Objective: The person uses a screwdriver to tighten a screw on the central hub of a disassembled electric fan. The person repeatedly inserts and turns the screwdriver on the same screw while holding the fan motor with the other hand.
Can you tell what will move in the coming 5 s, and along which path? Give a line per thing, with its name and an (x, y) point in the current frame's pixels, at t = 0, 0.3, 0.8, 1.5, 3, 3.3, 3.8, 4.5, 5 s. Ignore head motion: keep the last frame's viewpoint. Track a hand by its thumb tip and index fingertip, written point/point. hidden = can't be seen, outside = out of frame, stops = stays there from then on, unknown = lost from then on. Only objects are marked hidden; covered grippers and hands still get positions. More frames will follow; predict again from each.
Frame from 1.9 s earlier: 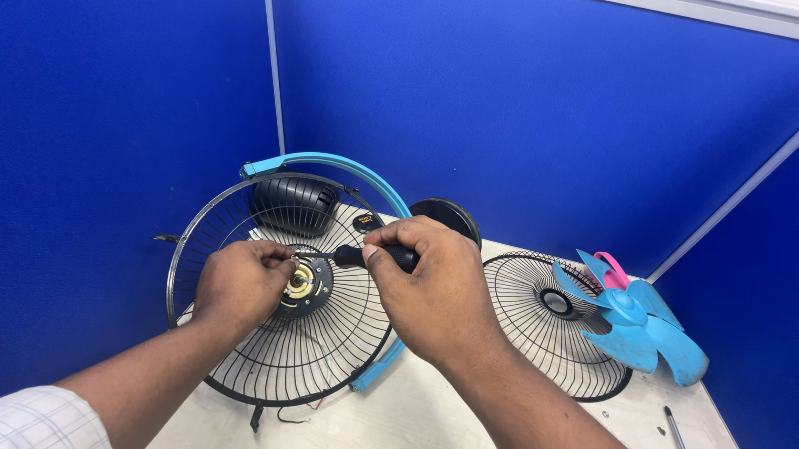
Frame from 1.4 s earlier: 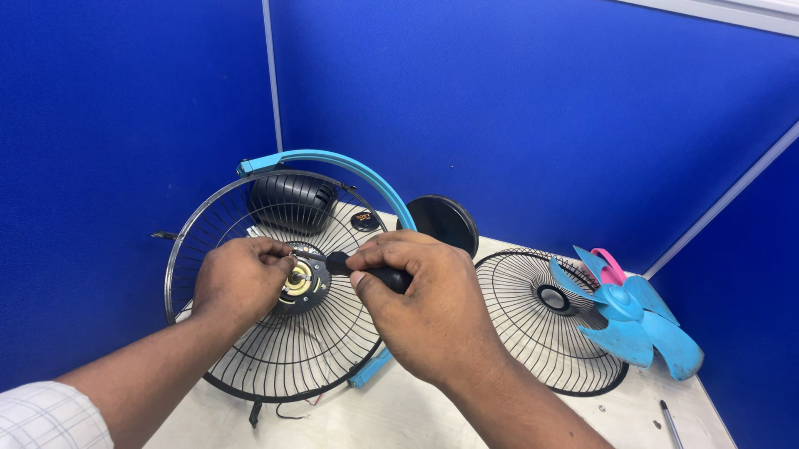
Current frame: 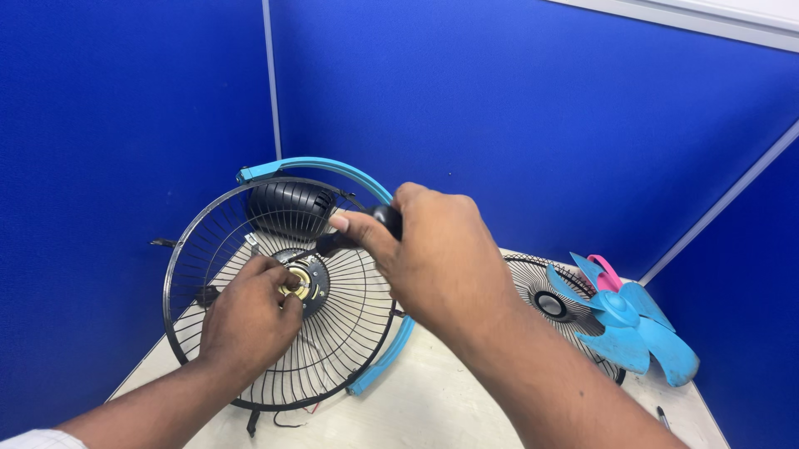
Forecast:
black-handled screwdriver: (346, 236) (354, 241) (341, 265) (330, 200) (321, 202) (318, 188) (333, 186) (318, 184) (330, 194)
left hand: (292, 301)/(287, 282) (292, 304)/(290, 284) (293, 307)/(293, 285) (287, 307)/(287, 280) (314, 208)/(327, 189) (328, 213)/(314, 157) (322, 219)/(316, 179) (326, 215)/(314, 177) (341, 235)/(327, 192)
right hand: (347, 228)/(400, 241) (347, 234)/(375, 214) (346, 247)/(376, 236) (327, 200)/(347, 177) (330, 170)/(321, 161) (309, 191)/(326, 164) (311, 187)/(338, 175) (299, 198)/(327, 171) (308, 203)/(346, 186)

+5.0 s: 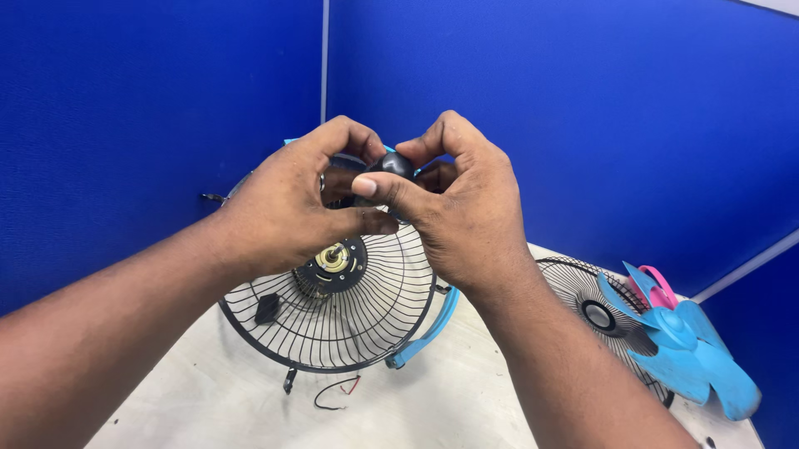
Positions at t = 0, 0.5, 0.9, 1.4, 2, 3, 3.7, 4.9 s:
black-handled screwdriver: (387, 172) (361, 179) (352, 180) (334, 172) (338, 170) (374, 177) (387, 178) (387, 185)
fan body with wire guard, motor and blue stand: (332, 258) (332, 258) (332, 258) (312, 247) (309, 252) (341, 267) stops
left hand: (392, 219)/(381, 170) (367, 214)/(357, 159) (347, 200)/(342, 144) (319, 271)/(302, 250) (375, 379)/(345, 357) (342, 225)/(328, 198) (379, 209)/(361, 175) (384, 224)/(372, 171)
right hand: (364, 179)/(406, 166) (350, 195)/(361, 178) (347, 182)/(348, 154) (337, 169)/(332, 129) (347, 169)/(346, 128) (366, 178)/(385, 140) (361, 192)/(386, 158) (361, 199)/(399, 179)

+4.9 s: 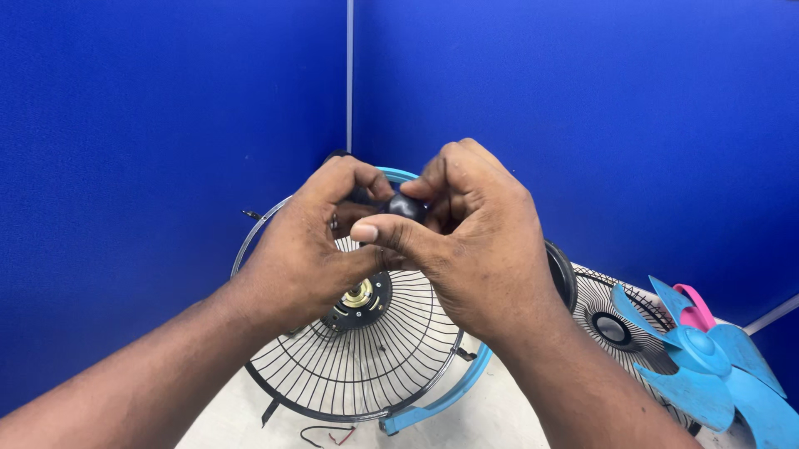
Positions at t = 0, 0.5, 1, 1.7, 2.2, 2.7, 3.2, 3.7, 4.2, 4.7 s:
black-handled screwdriver: (402, 210) (384, 207) (393, 229) (386, 213) (379, 210) (387, 214) (394, 200) (389, 203) (378, 193) (384, 208)
left hand: (399, 248)/(387, 194) (393, 239)/(387, 193) (408, 243)/(402, 188) (396, 243)/(387, 197) (386, 226)/(383, 185) (383, 226)/(379, 185) (396, 231)/(385, 164) (391, 234)/(376, 195) (375, 229)/(358, 190) (387, 229)/(393, 185)
right hand: (376, 224)/(413, 204) (383, 219)/(389, 189) (386, 225)/(379, 212) (372, 239)/(404, 205) (384, 228)/(374, 187) (392, 220)/(387, 200) (405, 205)/(420, 184) (366, 215)/(408, 184) (388, 219)/(396, 170) (392, 216)/(379, 184)

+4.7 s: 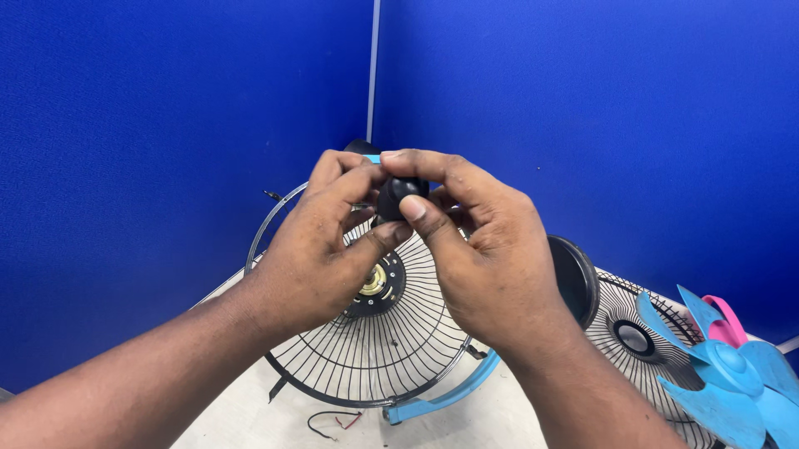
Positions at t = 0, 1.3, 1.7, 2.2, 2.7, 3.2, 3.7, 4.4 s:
black-handled screwdriver: (397, 198) (383, 195) (384, 196) (384, 191) (401, 176) (396, 179) (399, 205) (410, 203)
left hand: (400, 220)/(407, 176) (397, 224)/(399, 187) (387, 225)/(381, 180) (395, 215)/(390, 184) (394, 229)/(389, 185) (413, 234)/(399, 179) (408, 252)/(394, 180) (355, 291)/(356, 267)
right hand: (405, 206)/(393, 174) (374, 219)/(408, 192) (358, 221)/(391, 184) (391, 199)/(392, 173) (364, 188)/(418, 170) (379, 178)/(411, 168) (388, 179)/(396, 158) (389, 177)/(450, 195)

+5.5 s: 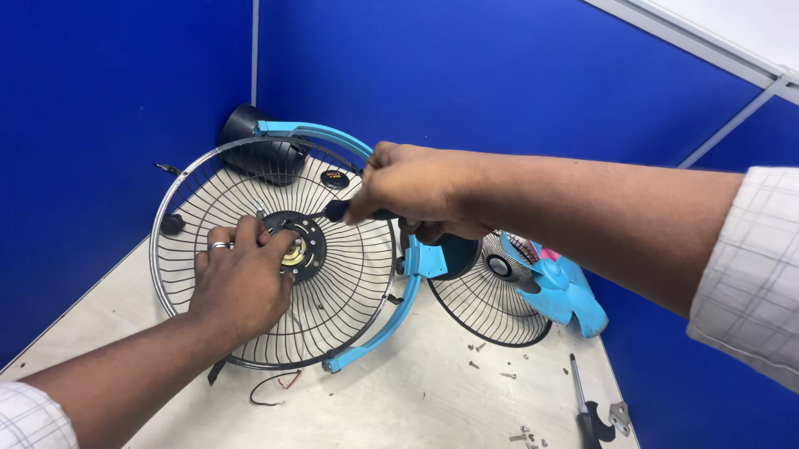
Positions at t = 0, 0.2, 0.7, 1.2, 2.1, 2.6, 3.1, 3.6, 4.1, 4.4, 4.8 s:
black-handled screwdriver: (350, 211) (349, 203) (358, 200) (361, 198) (350, 187) (358, 187) (346, 182) (336, 184) (325, 188) (329, 181) (332, 182)
left hand: (285, 283)/(287, 239) (290, 294)/(292, 246) (307, 299)/(299, 239) (306, 316)/(302, 239) (305, 315)/(299, 242) (308, 312)/(301, 236) (304, 309)/(299, 233) stops
right hand: (352, 214)/(371, 198) (373, 214)/(361, 194) (349, 181)/(363, 187) (364, 159)/(361, 184) (373, 195)/(363, 172) (346, 144)/(374, 179) (342, 128)/(357, 172) (339, 153)/(359, 173) (310, 193)/(324, 170) (331, 163)/(342, 158) (338, 140)/(369, 149)

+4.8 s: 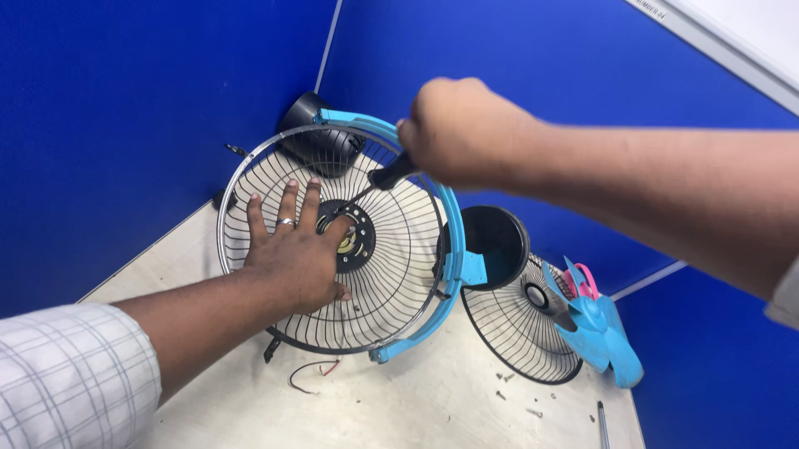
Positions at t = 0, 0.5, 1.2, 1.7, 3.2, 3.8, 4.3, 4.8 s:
black-handled screwdriver: (391, 173) (392, 183) (397, 175) (390, 185) (405, 184) (418, 192) (410, 177) (401, 177)
fan body with wire guard, motor and blue stand: (342, 237) (341, 233) (339, 232) (337, 229) (343, 229) (341, 225) (335, 224) (334, 223)
left hand: (347, 292)/(346, 219) (347, 292)/(344, 218) (345, 289)/(342, 217) (343, 289)/(342, 215) (346, 289)/(346, 215) (343, 286)/(343, 209) (341, 284)/(332, 215) (341, 283)/(330, 205)
right hand: (403, 133)/(431, 145) (417, 182)/(405, 176) (410, 146)/(424, 167) (410, 198)/(399, 173) (435, 204)/(422, 170) (436, 212)/(416, 194) (421, 168)/(417, 166) (417, 155)/(428, 174)

